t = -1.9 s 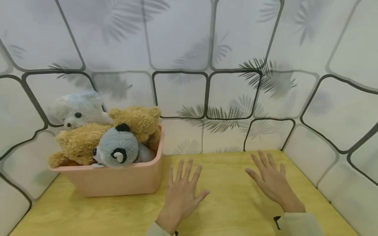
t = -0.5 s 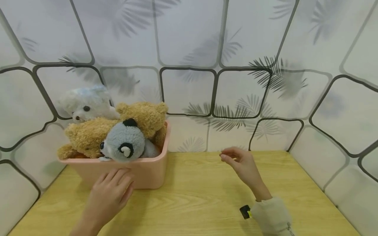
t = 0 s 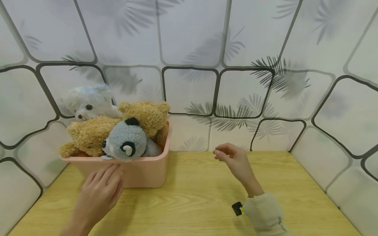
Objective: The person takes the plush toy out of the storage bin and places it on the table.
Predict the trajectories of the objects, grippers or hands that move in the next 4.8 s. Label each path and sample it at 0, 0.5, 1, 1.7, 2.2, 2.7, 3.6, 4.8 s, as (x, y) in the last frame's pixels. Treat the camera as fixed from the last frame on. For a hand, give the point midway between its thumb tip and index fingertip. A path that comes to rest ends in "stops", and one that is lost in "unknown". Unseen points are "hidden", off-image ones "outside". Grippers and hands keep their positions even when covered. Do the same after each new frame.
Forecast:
grey husky plush toy: (129, 142) (129, 142) (129, 142) (129, 142) (129, 142) (126, 142) (122, 141) (137, 139)
right hand: (214, 151) (197, 146) (177, 143) (159, 141) (151, 141) (141, 141) (127, 140) (143, 133)

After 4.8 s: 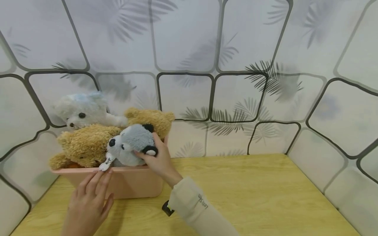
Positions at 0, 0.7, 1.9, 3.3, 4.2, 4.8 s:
grey husky plush toy: (132, 146) (139, 145) (150, 144) (164, 139) (192, 134) (206, 135)
right hand: (138, 140) (151, 138) (172, 136) (194, 148) (220, 141) (233, 139)

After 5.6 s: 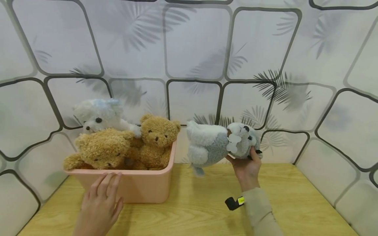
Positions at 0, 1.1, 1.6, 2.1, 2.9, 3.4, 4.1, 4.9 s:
grey husky plush toy: (220, 144) (210, 152) (203, 155) (198, 156) (191, 158) (194, 157) (189, 157) (189, 157)
right hand: (248, 141) (230, 141) (216, 140) (205, 138) (195, 141) (200, 139) (203, 134) (190, 122)

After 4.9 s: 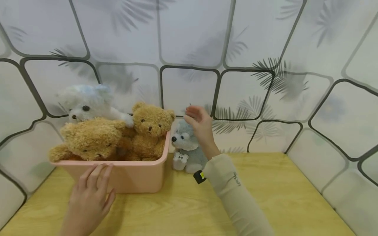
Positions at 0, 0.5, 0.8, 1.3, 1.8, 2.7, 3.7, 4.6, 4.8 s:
brown teddy bear: (149, 132) (149, 132) (149, 132) (149, 132) (149, 132) (141, 133) (141, 135) (140, 134) (143, 132)
right hand: (186, 112) (174, 114) (171, 115) (169, 116) (164, 116) (154, 118) (148, 124) (142, 126) (148, 120)

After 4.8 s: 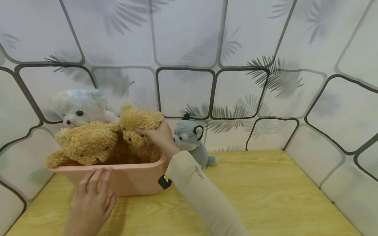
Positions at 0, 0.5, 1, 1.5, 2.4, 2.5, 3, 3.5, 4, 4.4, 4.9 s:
brown teddy bear: (140, 135) (146, 134) (150, 134) (152, 135) (154, 135) (154, 135) (156, 134) (159, 133) (167, 133) (174, 136) (185, 138)
right hand: (146, 122) (163, 122) (173, 121) (177, 121) (183, 123) (183, 123) (190, 124) (184, 118) (199, 118) (212, 125) (225, 131)

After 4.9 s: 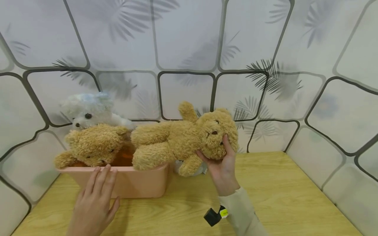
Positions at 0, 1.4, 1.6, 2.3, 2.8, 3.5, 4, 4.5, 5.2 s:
brown teddy bear: (186, 139) (216, 150) (221, 151) (230, 154) (235, 155) (243, 152) (245, 148) (245, 146) (244, 144)
right hand: (225, 133) (254, 139) (257, 139) (265, 138) (263, 136) (267, 137) (267, 131) unknown

